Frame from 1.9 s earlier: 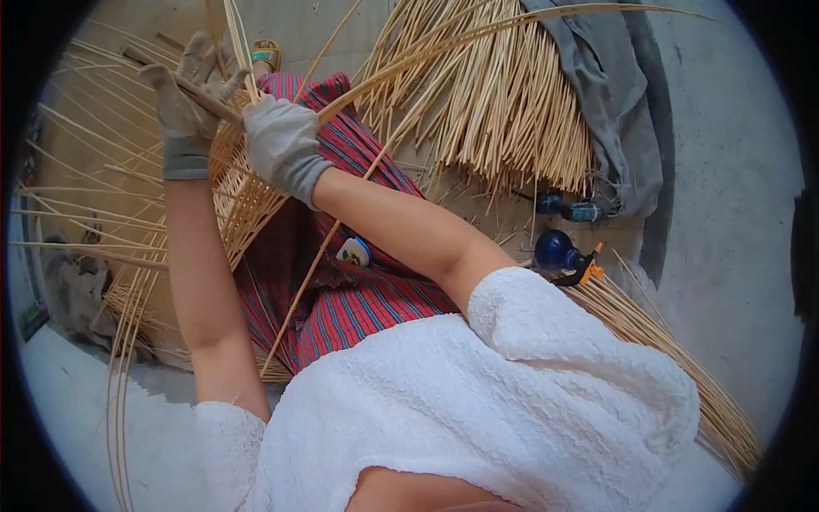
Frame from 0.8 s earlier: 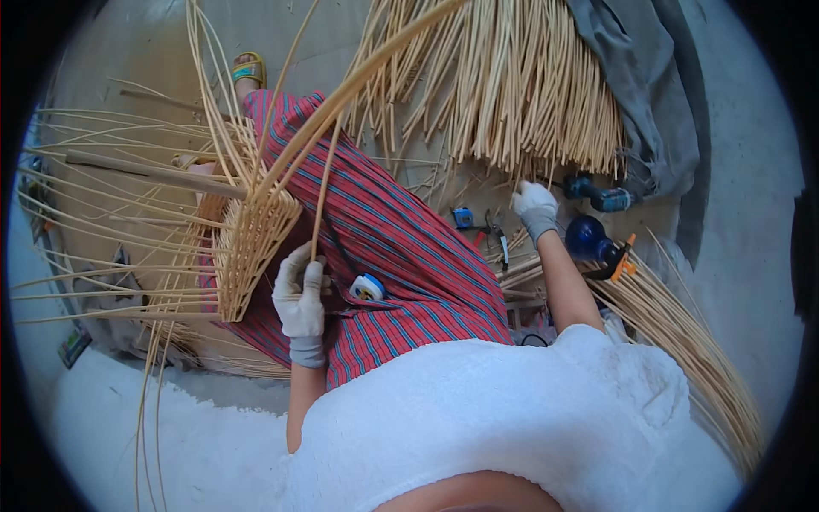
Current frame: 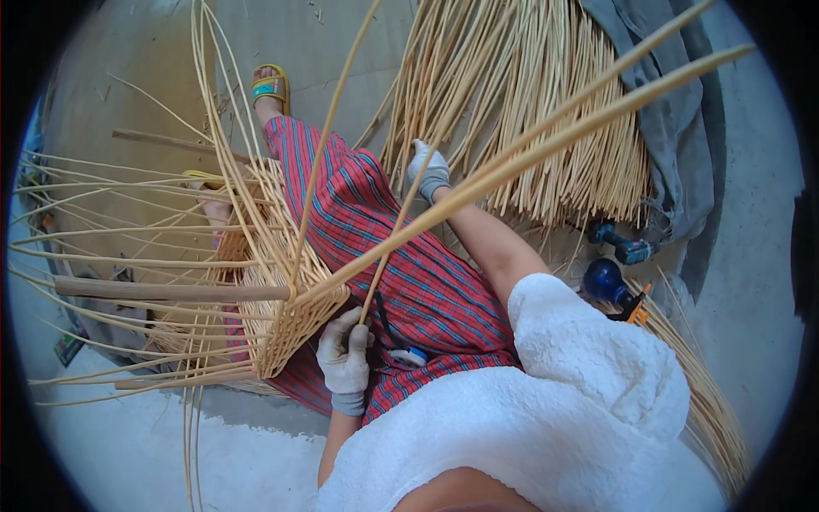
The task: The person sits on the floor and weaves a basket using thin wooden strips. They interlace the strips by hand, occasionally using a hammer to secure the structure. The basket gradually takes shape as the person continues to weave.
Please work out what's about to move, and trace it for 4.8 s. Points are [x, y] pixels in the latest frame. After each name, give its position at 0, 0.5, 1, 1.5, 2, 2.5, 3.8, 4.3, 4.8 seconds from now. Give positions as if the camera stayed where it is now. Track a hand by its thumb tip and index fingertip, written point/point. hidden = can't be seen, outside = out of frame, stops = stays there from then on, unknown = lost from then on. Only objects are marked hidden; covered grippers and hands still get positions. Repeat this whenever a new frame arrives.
partly woven wicker basket: [279, 282] [279, 282] [279, 282] [279, 282] [281, 257] [294, 247] [283, 239] [279, 249] [278, 247]
long thin wooden strip: [409, 202] [405, 184] [420, 253] [390, 279] [366, 352] stops
long thin wooden strip: hidden [465, 98] [468, 285] [417, 301] [391, 443] [396, 450] [188, 265] [230, 280] [314, 203]
left hand: [361, 327]/[357, 313] [371, 327]/[371, 312] [353, 389]/[384, 338] [384, 404]/[365, 383] [252, 375]/[232, 377] [273, 360]/[254, 345] [280, 318]/[264, 320] [261, 335]/[260, 337] [221, 359]/[220, 345]
right hand: [412, 154]/[415, 143] [438, 151]/[449, 137] [429, 332]/[441, 310] [380, 323]/[377, 318] [329, 471]/[311, 454] [330, 443]/[320, 435] [252, 325]/[234, 313] [269, 322]/[258, 314] [294, 259]/[299, 246]

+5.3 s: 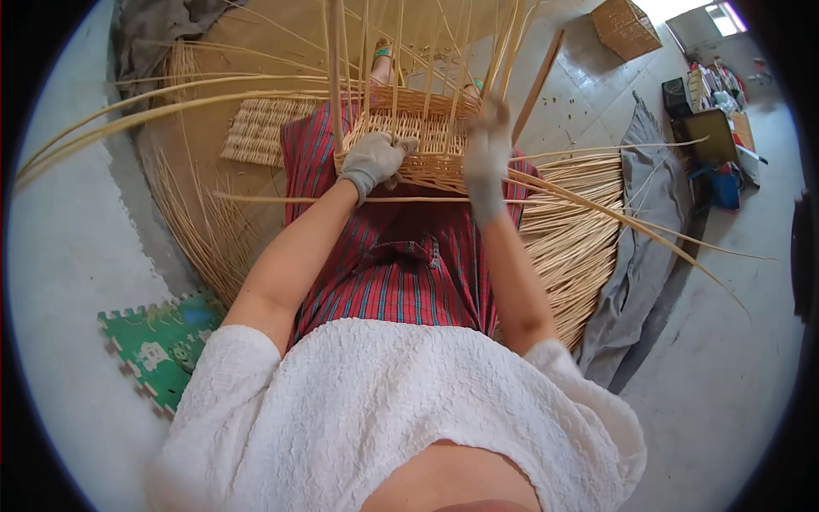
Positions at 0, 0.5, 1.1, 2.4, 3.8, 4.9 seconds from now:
partly woven wicker basket: [416, 138] [433, 142] [412, 142] [410, 47] [500, 121] [473, 118]
left hand: [414, 141]/[398, 153] [426, 96]/[407, 80] [457, 146]/[451, 147] [429, 79]/[439, 15] [594, 238]/[638, 146] [429, 79]/[422, 79]
right hand: [465, 119]/[483, 97] [527, 160]/[531, 161] [540, 185]/[549, 170] [417, 130]/[416, 128] [625, 176]/[630, 171] [529, 117]/[554, 102]

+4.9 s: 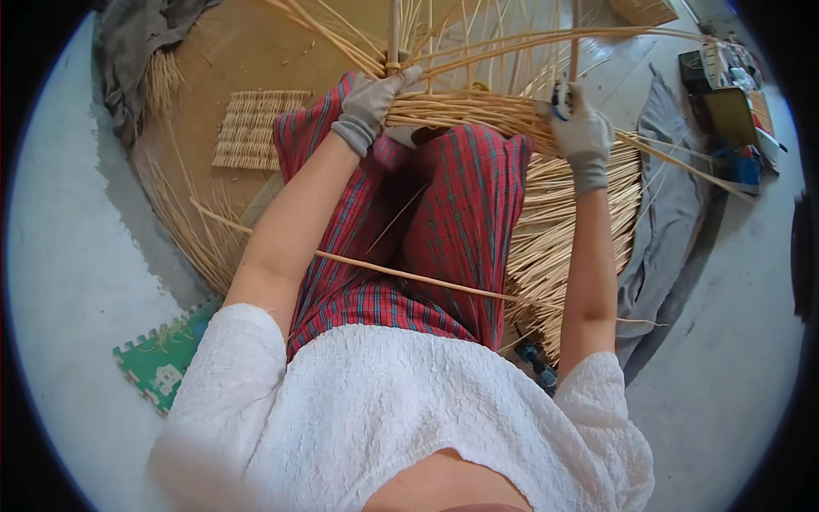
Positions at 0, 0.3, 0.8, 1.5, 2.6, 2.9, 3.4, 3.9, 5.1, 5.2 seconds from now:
partly woven wicker basket: [471, 109] [470, 107] [442, 122] [410, 116] [452, 157] [451, 157] [429, 147] [429, 147] [418, 128] [403, 136]
blue and white tape measure: [561, 97] [565, 111] [561, 120] [471, 151] [373, 192] [412, 214] [411, 237] [376, 253] hidden hidden
left hand: [413, 71]/[407, 70] [416, 78]/[404, 67] [361, 78]/[353, 60] [345, 149]/[355, 105] [348, 168]/[360, 143] [346, 166]/[358, 139] [389, 226]/[395, 220] [387, 220]/[386, 233] [312, 166]/[297, 132] [315, 166]/[294, 129]
right hand: [534, 107]/[564, 88] [550, 115]/[577, 107] [531, 123]/[571, 107] [441, 161]/[471, 127] [373, 175]/[374, 161] [380, 224]/[401, 196] [392, 237]/[400, 216] [473, 297]/[487, 286] [440, 278]/[443, 273] [445, 280]/[448, 276]

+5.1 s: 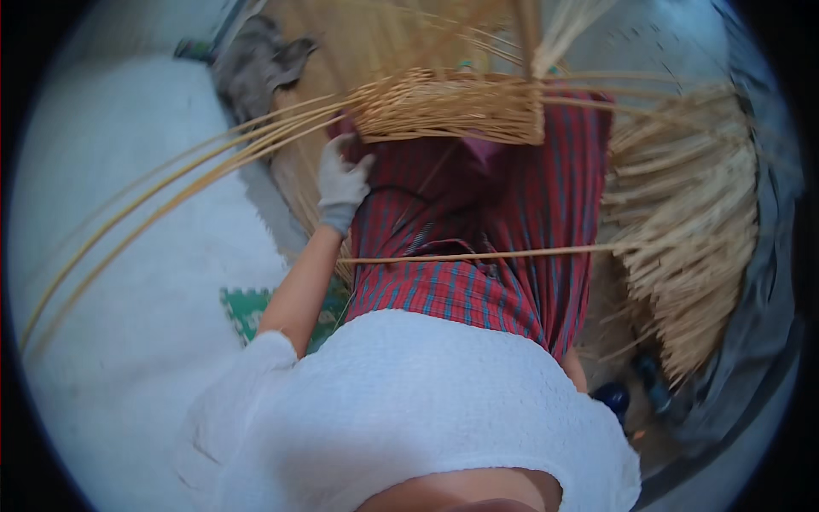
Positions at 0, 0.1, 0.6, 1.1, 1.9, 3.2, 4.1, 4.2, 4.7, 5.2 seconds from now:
partly woven wicker basket: [448, 109] [435, 119] [456, 120] [472, 117] [474, 121] [469, 118] [450, 116] stops
blue and white tape measure: hidden hidden hidden hidden hidden hidden [236, 186] [284, 156] [289, 56] outside
small hammer: hidden hidden [674, 321] outside outside [663, 215] [629, 168] [629, 168] [616, 127] [674, 182]
left hand: [370, 162]/[350, 138] [371, 161]/[348, 136] [389, 164]/[369, 140] [415, 171]/[394, 139] [406, 164]/[396, 136] [406, 172]/[390, 143] [252, 98]/[261, 24] [281, 82]/[288, 10] [330, 32]/outside [263, 6]/outside
right hand: [551, 277]/[556, 273] [556, 280]/[561, 276] [665, 305]/[670, 301] outside outside [649, 242]/[670, 234] [755, 267]/[760, 267] [683, 262]/[686, 263] [605, 195]/[625, 195] [664, 306]/[674, 310]

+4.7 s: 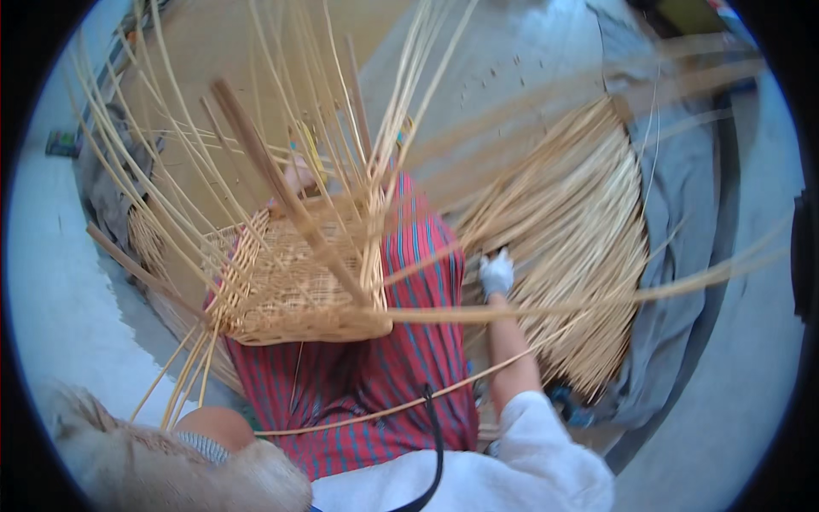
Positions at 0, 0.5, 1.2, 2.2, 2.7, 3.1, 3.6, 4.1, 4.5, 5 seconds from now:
blue and white tape measure: outside outside hidden hidden outside outside [394, 413] [328, 352] [345, 374] [354, 362]
small hammer: [493, 255] [551, 392] hidden hidden outside [646, 474] [633, 395] hidden hidden hidden
left hand: outside/[178, 468] outside unknown
right hand: [483, 260]/[505, 252] [560, 366]/[571, 365] unknown

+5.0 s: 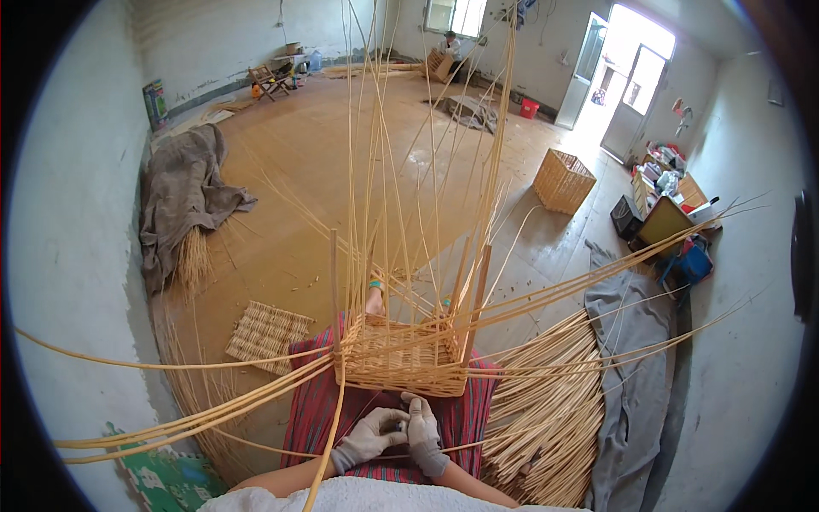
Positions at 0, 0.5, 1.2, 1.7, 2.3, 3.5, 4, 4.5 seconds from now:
partly woven wicker basket: [403, 356] [403, 356] [403, 356] [400, 360] [400, 361] [396, 365] stops
blue and white tape measure: [401, 426] [391, 434] [436, 247] [522, 261] [480, 315] [515, 260] [498, 309] [444, 474]
left hand: [403, 432]/[404, 418] [397, 437]/[397, 429] [321, 218]/[312, 202] [331, 230]/[340, 223] [331, 244]/[341, 264] [324, 233]/[332, 222] [303, 250]/[297, 235] [364, 408]/[367, 391]
right hand: [416, 400]/[406, 394] [378, 454]/[389, 401] [435, 243]/[445, 245] [511, 254]/[520, 256] [473, 284]/[469, 299] [512, 256]/[511, 253] [490, 311]/[491, 307] [449, 345]/[446, 345]

